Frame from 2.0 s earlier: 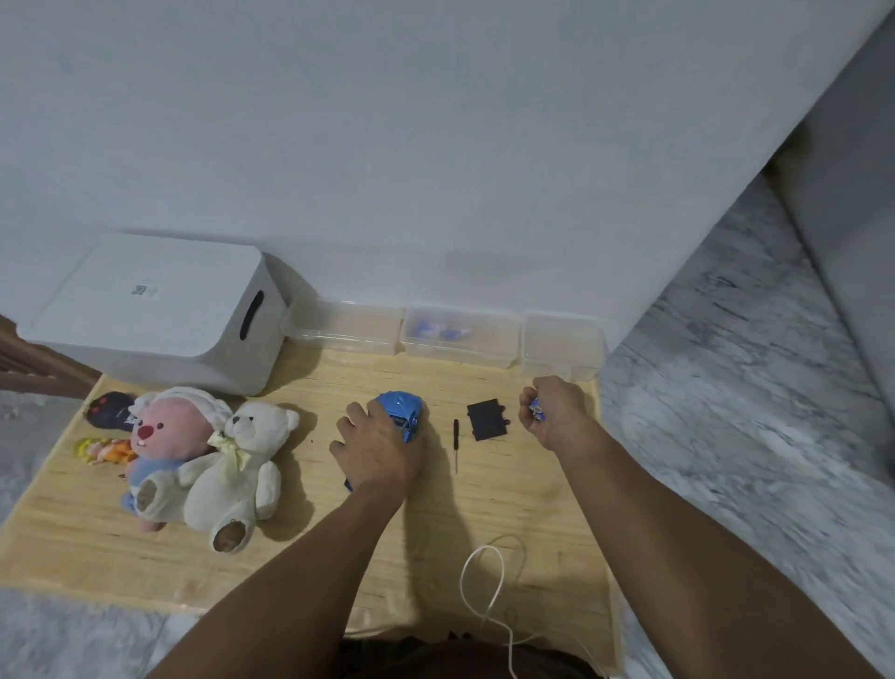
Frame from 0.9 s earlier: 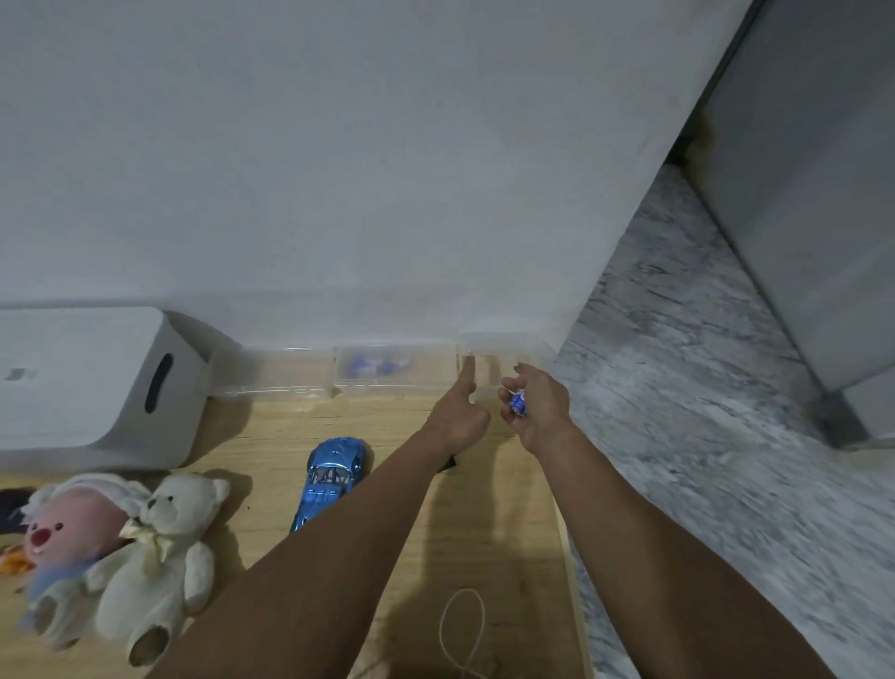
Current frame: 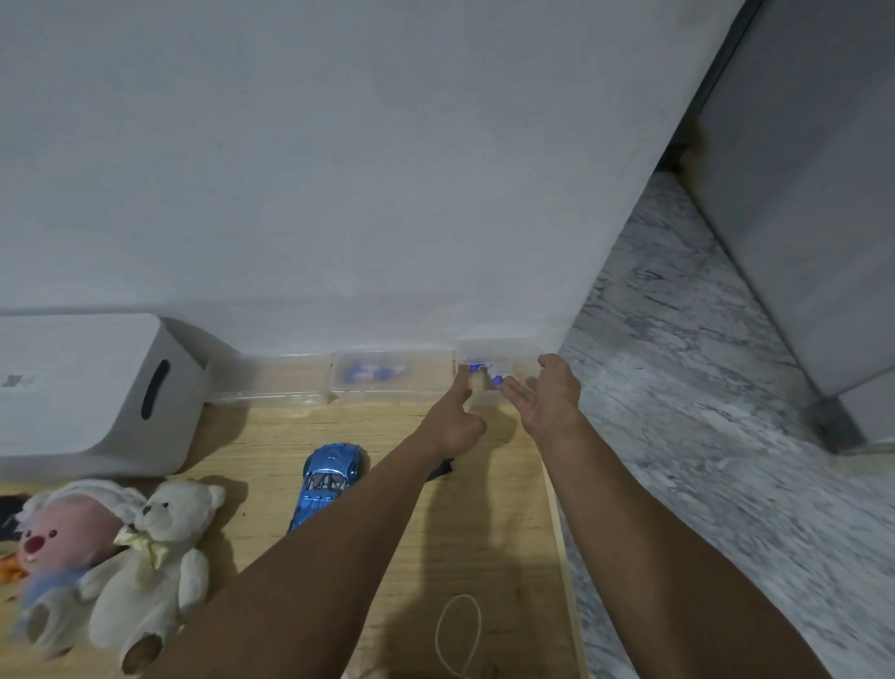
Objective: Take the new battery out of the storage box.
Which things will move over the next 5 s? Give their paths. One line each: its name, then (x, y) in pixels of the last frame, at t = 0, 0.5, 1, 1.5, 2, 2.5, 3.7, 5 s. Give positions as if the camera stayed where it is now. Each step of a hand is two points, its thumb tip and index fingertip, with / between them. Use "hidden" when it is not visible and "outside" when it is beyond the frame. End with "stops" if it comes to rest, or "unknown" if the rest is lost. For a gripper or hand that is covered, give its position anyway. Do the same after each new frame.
new blue and white battery: (372, 372) (372, 372) (372, 372) (372, 372) (372, 372) (372, 372) (372, 372) (351, 385)
left hand: (477, 426)/(462, 360) (471, 437)/(473, 383) (456, 439)/(467, 379) (466, 427)/(469, 374) (347, 390)/(344, 392) (358, 383)/(353, 392) (328, 380)/(331, 348) (329, 399)/(323, 347)
right hand: (533, 364)/(532, 366) (526, 374)/(535, 376) (504, 398)/(520, 378) (506, 404)/(520, 382) (426, 389)/(426, 400) (427, 380)/(420, 395) (403, 376)/(383, 361) (354, 389)/(357, 387)

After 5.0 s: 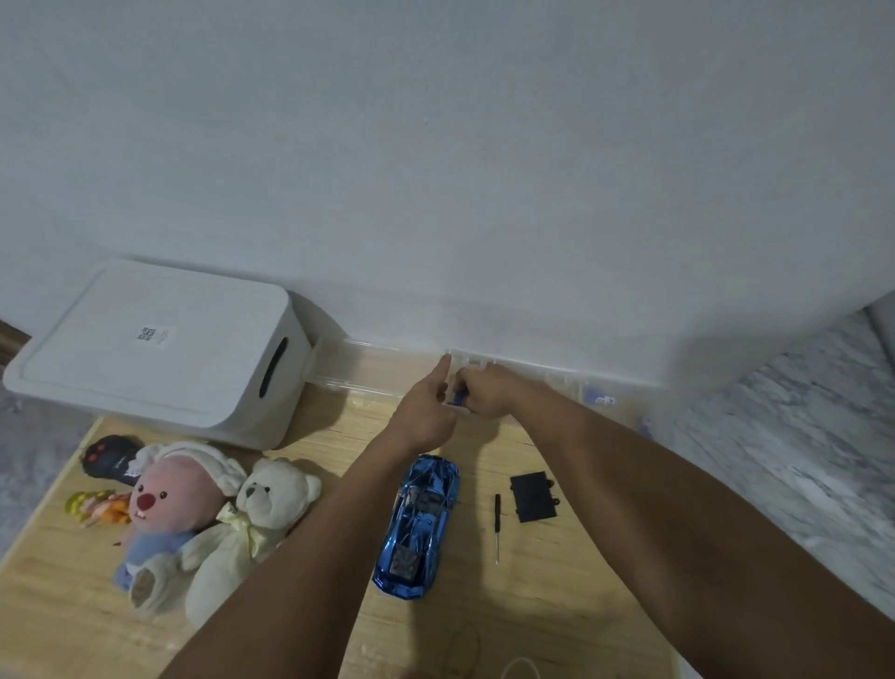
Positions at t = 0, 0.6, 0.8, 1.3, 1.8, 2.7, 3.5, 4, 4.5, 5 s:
new blue and white battery: (460, 396) (489, 391) (490, 389) (493, 386) (480, 383) (465, 385) (462, 382) (465, 399) (459, 403) (452, 398)
left hand: (445, 413)/(443, 353) (441, 420)/(442, 352) (446, 420)/(447, 354) (453, 418)/(450, 353) (453, 421)/(444, 358) (446, 425)/(435, 365) (435, 433)/(436, 382) (433, 439)/(436, 386) (434, 437)/(435, 387) (438, 443)/(432, 388)
right hand: (462, 401)/(462, 397) (499, 400)/(495, 400) (536, 404)/(519, 396) (539, 398)/(526, 385) (512, 388)/(489, 385) (488, 386)/(474, 383) (473, 388)/(471, 381) (476, 398)/(472, 393) (469, 389)/(471, 417) (456, 392)/(461, 414)

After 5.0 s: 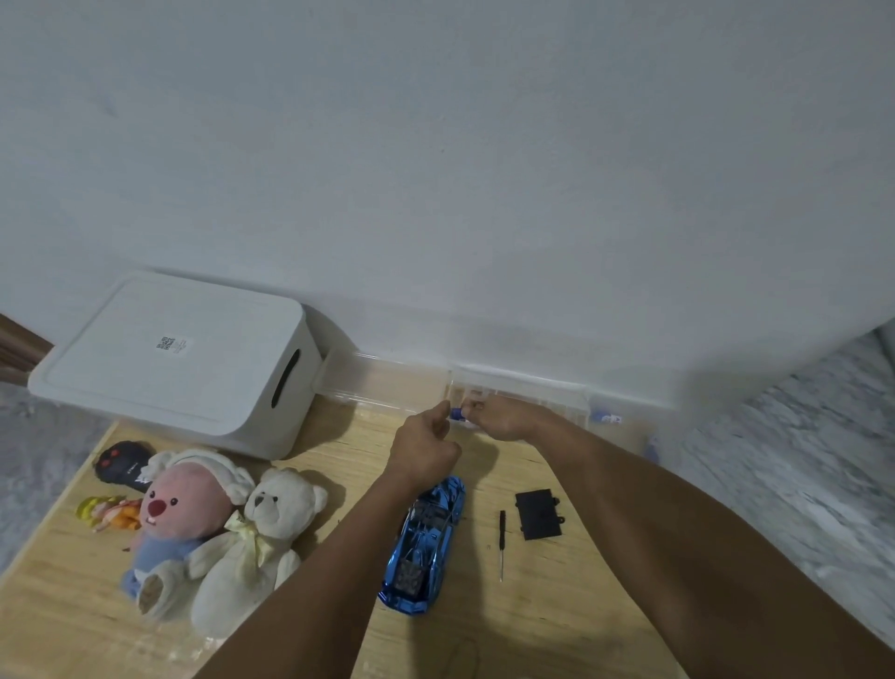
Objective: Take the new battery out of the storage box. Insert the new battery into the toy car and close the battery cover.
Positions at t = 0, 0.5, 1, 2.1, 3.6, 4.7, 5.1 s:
blue toy car: (422, 545) (422, 545) (426, 552) (450, 484) (493, 473) (491, 496) (498, 498)
new blue and white battery: (459, 413) (484, 412) (515, 457) (507, 426) (486, 432) (488, 451) (492, 452)
new blue and white battery: hidden (482, 400) (511, 436) (516, 397) (512, 385) (528, 369) (504, 403)
new blue and white battery: hidden hidden (558, 472) hidden hidden (578, 410) hidden
long clear plastic lidded box: (519, 402) (519, 402) (527, 424) stops
left hand: (444, 457)/(439, 402) (449, 452)/(453, 406) (446, 486)/(416, 460) (449, 436)/(469, 430) (443, 397)/(459, 349) (453, 403)/(505, 396) (461, 408)/(510, 386)
right hand: (463, 407)/(467, 429) (501, 405)/(494, 413) (519, 432)/(513, 453) (512, 406)/(501, 406) (497, 406)/(503, 381) (544, 369)/(521, 359) (507, 395)/(527, 380)

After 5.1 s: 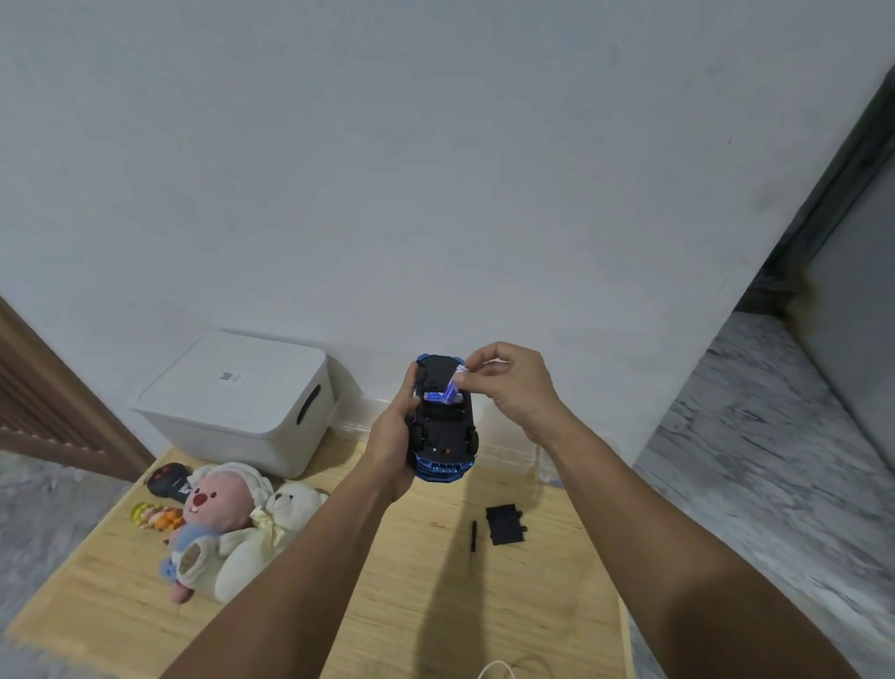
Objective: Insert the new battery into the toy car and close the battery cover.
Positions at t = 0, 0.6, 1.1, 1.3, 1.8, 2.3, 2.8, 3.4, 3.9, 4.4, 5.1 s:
blue toy car: (442, 419) (443, 419) (442, 418) (443, 422) (445, 420) (437, 416) (436, 413) (433, 406) (440, 416) (443, 424) (425, 480)
new blue and white battery: (441, 398) (443, 397) (445, 396) (443, 401) (446, 402) (438, 398) (435, 393) (431, 387) (439, 398) (439, 404) (425, 461)
new blue and white battery: (454, 384) (431, 401) (445, 406) (444, 412) (449, 413) (439, 409) (435, 405) (433, 398) (439, 409) (446, 415) (426, 471)
new blue and white battery: hidden hidden hidden hidden hidden (487, 385) (460, 384) (433, 408) (442, 420) (445, 425) (426, 480)
left hand: (427, 388)/(456, 369) (424, 390)/(451, 368) (433, 396)/(435, 363) (434, 403)/(434, 365) (436, 401)/(432, 364) (428, 399)/(426, 361) (419, 369)/(448, 375) (422, 396)/(428, 352) (428, 419)/(430, 362) (431, 413)/(426, 369) (406, 467)/(425, 468)
right hand: (456, 379)/(468, 369) (434, 403)/(426, 395) (464, 387)/(472, 384) (462, 398)/(468, 404) (463, 401)/(471, 410) (485, 387)/(469, 373) (460, 386)/(466, 369) (448, 396)/(452, 401) (446, 418)/(470, 411) (446, 398)/(469, 412) (502, 535)/(513, 505)

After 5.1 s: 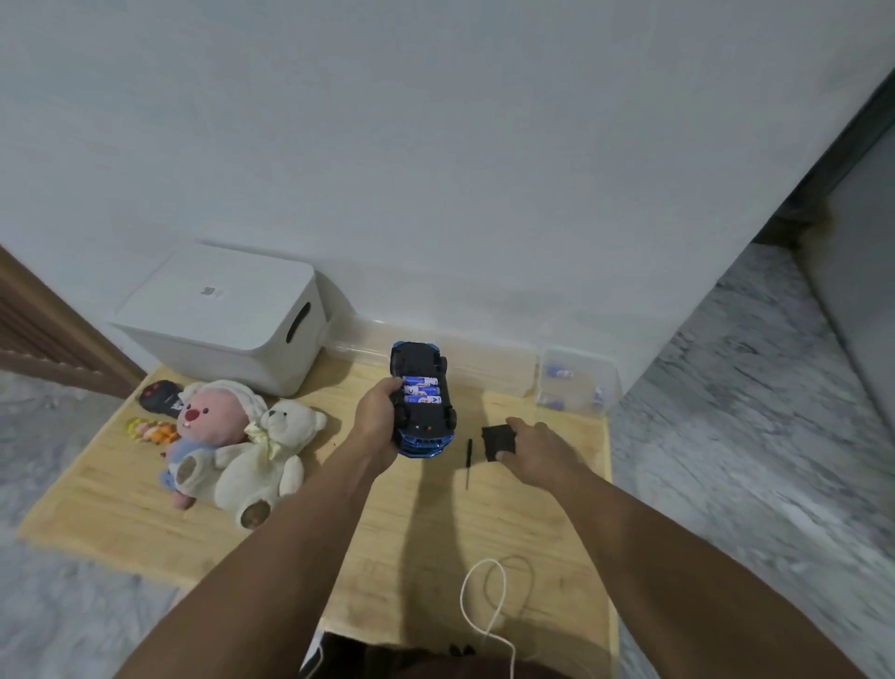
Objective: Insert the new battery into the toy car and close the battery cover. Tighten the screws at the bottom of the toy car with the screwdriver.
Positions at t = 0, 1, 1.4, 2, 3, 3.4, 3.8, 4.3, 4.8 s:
blue toy car: (421, 399) (432, 389) (438, 378) (441, 374) (435, 375) (425, 398) (398, 428) (384, 434) (386, 441)
black battery cover: (498, 441) (484, 346) (454, 349) (442, 361) (436, 366) (426, 392) (397, 422) (381, 426) (382, 433)
small black screwdriver: (468, 461) (468, 461) (468, 461) (468, 461) (468, 461) (468, 461) (467, 462) (482, 477) hidden
new blue and white battery: (421, 381) (431, 372) (432, 362) hidden hidden hidden hidden hidden hidden
new blue and white battery: (422, 391) (431, 382) (438, 373) hidden hidden hidden hidden hidden hidden
new blue and white battery: (422, 399) (433, 391) (440, 383) hidden hidden hidden hidden hidden hidden
left hand: (401, 386)/(421, 388) (411, 372)/(436, 381) (420, 359)/(444, 368) (422, 353)/(449, 362) (423, 354)/(444, 358) (417, 379)/(426, 379) (388, 407)/(396, 408) (372, 417)/(382, 420) (375, 424)/(385, 425)
right hand: (497, 452)/(509, 425) (498, 339)/(486, 329) (472, 348)/(456, 322) (460, 351)/(442, 336) (442, 356)/(443, 341) (462, 376)/(440, 372) (471, 436)/(477, 435) (467, 437)/(470, 442) (467, 455)/(457, 465)

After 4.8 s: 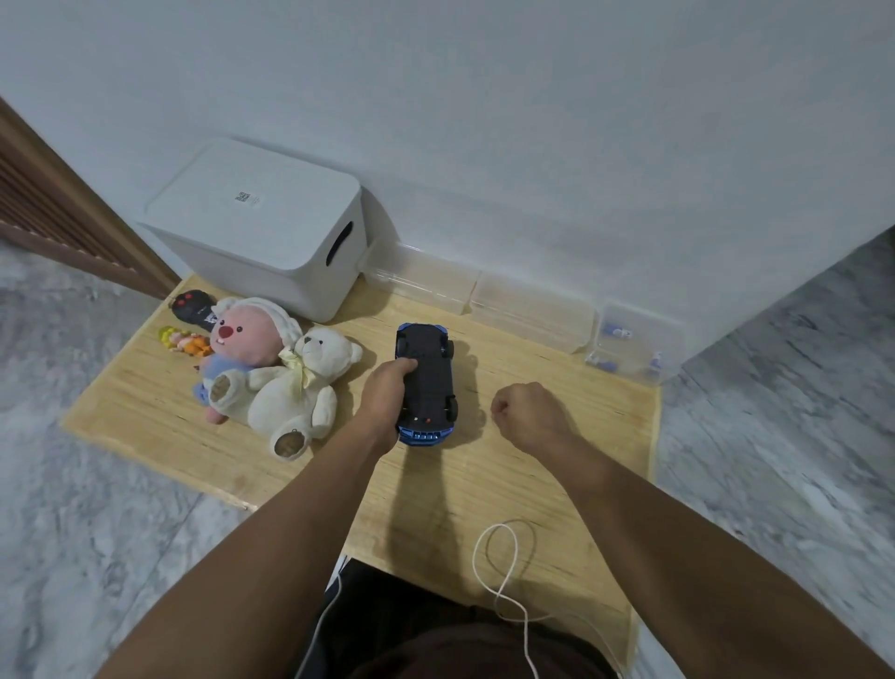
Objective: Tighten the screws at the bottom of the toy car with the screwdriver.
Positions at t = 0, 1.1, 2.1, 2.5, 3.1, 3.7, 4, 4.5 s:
blue toy car: (425, 384) (452, 367) (453, 358) (455, 366) stops
black battery cover: (427, 379) (455, 363) (455, 353) (458, 360) (462, 360) stops
small black screwdriver: hidden hidden hidden hidden (517, 309) (492, 314) stops
left hand: (415, 365)/(425, 367) (446, 344)/(449, 350) (443, 334)/(455, 337) (446, 342)/(455, 346) (464, 337)/(458, 347) (463, 336)/(459, 339) stops
right hand: (507, 408)/(494, 416) (474, 341)/(465, 341) (480, 337)/(465, 324) (494, 334)/(478, 313) (511, 290)/(516, 281) (489, 291)/(501, 285) (488, 292)/(499, 285) (484, 294)/(492, 299)

